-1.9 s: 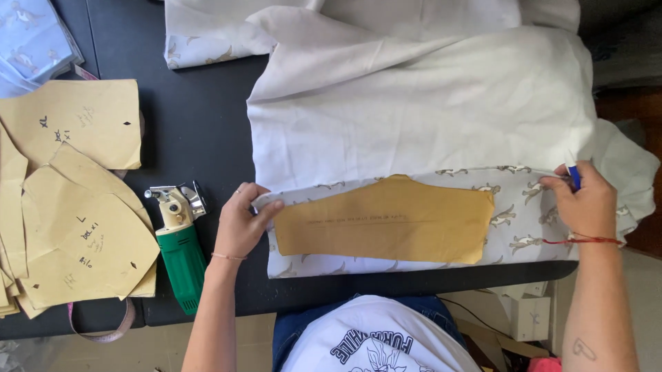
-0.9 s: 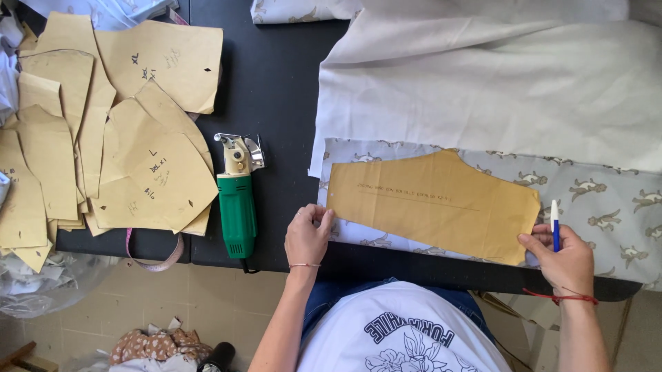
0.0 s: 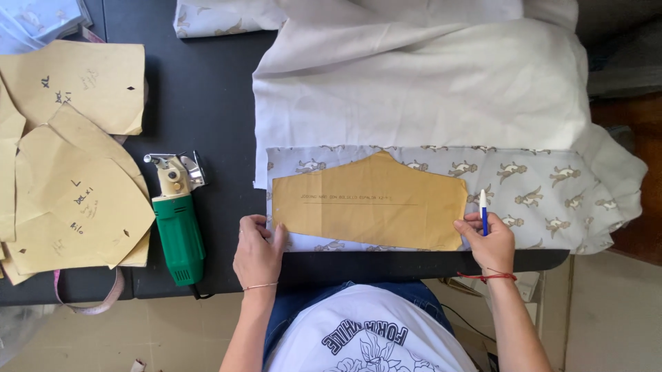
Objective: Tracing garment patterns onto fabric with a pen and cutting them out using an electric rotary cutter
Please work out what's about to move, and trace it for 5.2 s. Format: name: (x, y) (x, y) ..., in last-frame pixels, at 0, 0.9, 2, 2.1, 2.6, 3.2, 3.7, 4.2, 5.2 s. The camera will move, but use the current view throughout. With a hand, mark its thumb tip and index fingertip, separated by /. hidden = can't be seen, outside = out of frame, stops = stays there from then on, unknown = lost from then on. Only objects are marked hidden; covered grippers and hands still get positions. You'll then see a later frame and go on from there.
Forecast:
blue pen with white cap: (484, 213) (503, 220) (427, 166) (425, 166) (501, 194) (313, 173) (400, 155) (288, 187) (453, 237)
left hand: (280, 228)/(271, 225) (454, 233)/(467, 193) (401, 206)/(394, 160) (399, 206)/(391, 163) (381, 214)/(380, 177) (334, 234)/(318, 195) (325, 244)/(313, 204) (324, 267)/(314, 221) (275, 233)/(289, 229)
right hand: (455, 222)/(468, 219) (496, 205)/(500, 199) (407, 158)/(407, 153) (407, 158)/(406, 154) (474, 184)/(476, 181) (292, 176)/(289, 171) (368, 159)/(368, 157) (267, 204)/(267, 202) (425, 250)/(418, 244)

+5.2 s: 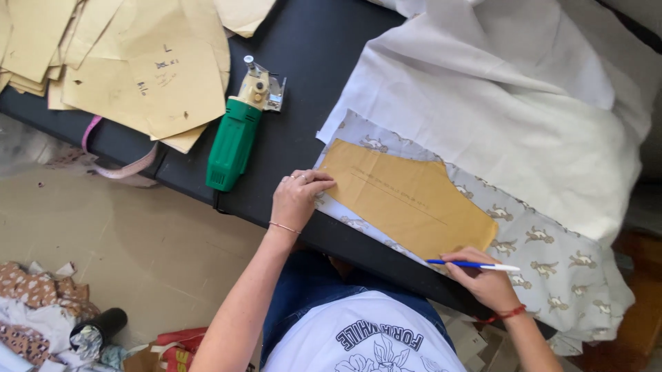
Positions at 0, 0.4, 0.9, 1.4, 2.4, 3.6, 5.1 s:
dark yellow paper trouser pattern: (405, 202) (405, 202) (412, 207) outside outside hidden hidden
blue pen with white cap: (474, 265) (532, 281) (530, 256) (530, 256) (530, 256) (530, 256) (407, 206)
tan paper pattern marked L: (155, 74) (155, 74) (155, 74) (155, 74) hidden (181, 71) (139, 67)
left hand: (317, 185)/(332, 187) (322, 186)/(336, 187) (322, 192)/(339, 188) (332, 208)/(350, 198) (319, 302)/(341, 305) (181, 156)/(169, 134) (234, 127)/(251, 146)
right hand: (444, 263)/(440, 256) (507, 281)/(501, 283) (482, 255)/(487, 255) outside outside unknown

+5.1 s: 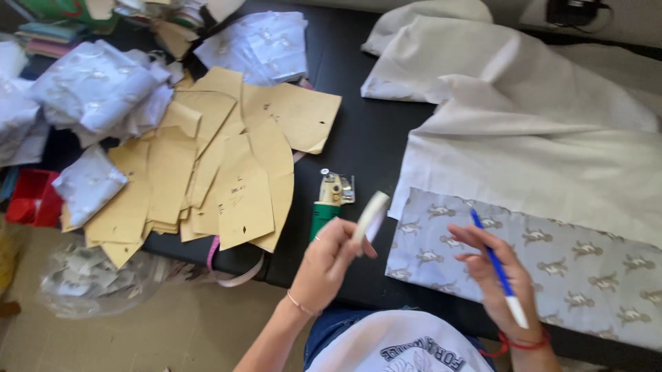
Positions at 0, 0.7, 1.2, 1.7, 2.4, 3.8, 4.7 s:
blue pen with white cap: (499, 269) (585, 310) (577, 310) (572, 313) (494, 341) (603, 309) (441, 201)
roll of white masking tape: (371, 219) (455, 285) (459, 298) (459, 297) (431, 264) (306, 201) (261, 220)
left hand: (351, 237)/(361, 246) (436, 290)/(444, 306) (452, 297)/(443, 310) (452, 297)/(439, 313) (441, 280)/(440, 290) (332, 208)/(328, 187) (283, 233)/(278, 212)
right hand: (474, 260)/(469, 231) (605, 304)/(515, 270) (478, 276)/(479, 303) (473, 275)/(478, 307) (463, 276)/(457, 267) (582, 281)/(572, 286) (444, 221)/(453, 236)

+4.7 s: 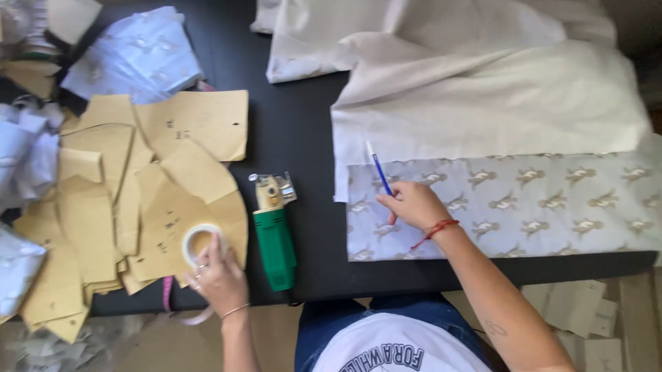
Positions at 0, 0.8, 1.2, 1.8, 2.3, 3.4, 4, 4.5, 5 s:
blue pen with white cap: (380, 173) (304, 161) stops
green electric rotary cutter: (274, 234) (302, 249) (561, 326) (581, 314) (576, 264) (569, 189) (507, 185) (502, 146) (473, 151)
left hand: (230, 254)/(215, 236) (224, 258)/(230, 249) (434, 266)/(447, 263) (528, 272)/(540, 250) (526, 267)/(539, 248) (478, 253)/(485, 246) (447, 242)/(452, 238) (437, 245)/(439, 241) (434, 247)/(438, 242)
right hand: (383, 195)/(395, 208) (300, 274)/(312, 233) (538, 328)/(545, 316) (565, 307)/(577, 303) (561, 252)/(569, 248) (578, 212)/(561, 189) (496, 205)/(500, 182) (518, 166)/(497, 149) (491, 168)/(469, 155)

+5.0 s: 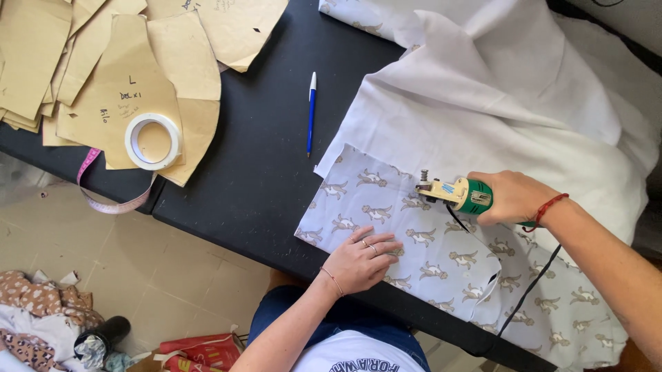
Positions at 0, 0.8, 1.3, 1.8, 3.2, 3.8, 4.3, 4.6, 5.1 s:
green electric rotary cutter: (476, 196) (378, 171) (451, 238) (510, 371) (447, 318) (393, 279) (344, 235) (324, 226) (299, 276)
grey printed fabric trouser panel: (398, 227) (398, 227) (398, 227) (386, 223) (392, 217) (398, 213) (379, 218) stops
long grey fabric scrap strip: hidden hidden hidden hidden hidden hidden (408, 325) (396, 315) (319, 278)
left hand: (389, 264)/(394, 262) (384, 259)/(388, 255) (340, 246)/(341, 249) (301, 221)/(287, 218) (292, 222)/(288, 226) (288, 222)/(284, 225) (285, 222)/(281, 223) (282, 222)/(278, 221) (262, 202)/(259, 208)
right hand: (483, 222)/(470, 198) (371, 200)/(378, 170) (439, 271)/(442, 226) outside/(504, 355) (444, 342)/(441, 308) (385, 303)/(391, 272) (332, 265)/(348, 232) (316, 255)/(332, 224) (273, 279)/(306, 268)

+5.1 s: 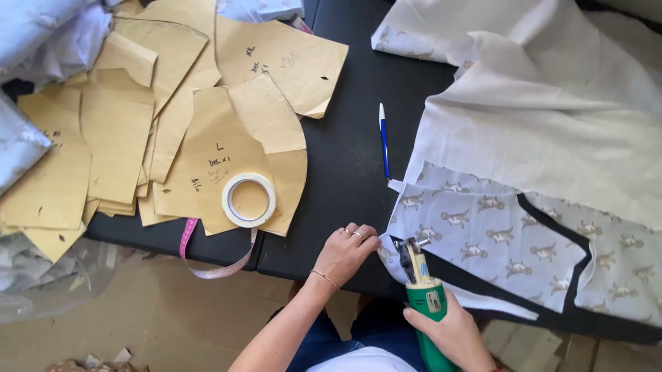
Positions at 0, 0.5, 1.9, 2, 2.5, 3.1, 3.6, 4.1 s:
green electric rotary cutter: (426, 300) (394, 284) (409, 239) (416, 243) (505, 305) (616, 341) (638, 309) (648, 293)
large grey printed fabric with white reverse: (548, 134) (548, 134) (548, 134) (548, 134) (548, 134) (588, 141) (579, 134) (583, 134)
long grey fabric scrap strip: (460, 297) (441, 287) outside outside hidden hidden hidden hidden
small grey fabric scrap: hidden hidden hidden hidden hidden (528, 183) (584, 211) (588, 208)
left hand: (373, 236)/(372, 242) (361, 237)/(365, 242) outside outside (237, 229)/(246, 223) (520, 185)/(509, 174) (583, 221)/(570, 197) (581, 211)/(568, 187)
right hand: (407, 308)/(425, 290) (379, 270)/(394, 276) (382, 258)/(376, 251) (398, 255)/(390, 250) (485, 306)/(492, 299) (602, 332)/(601, 326) (627, 302)/(618, 294) (638, 286)/(629, 280)

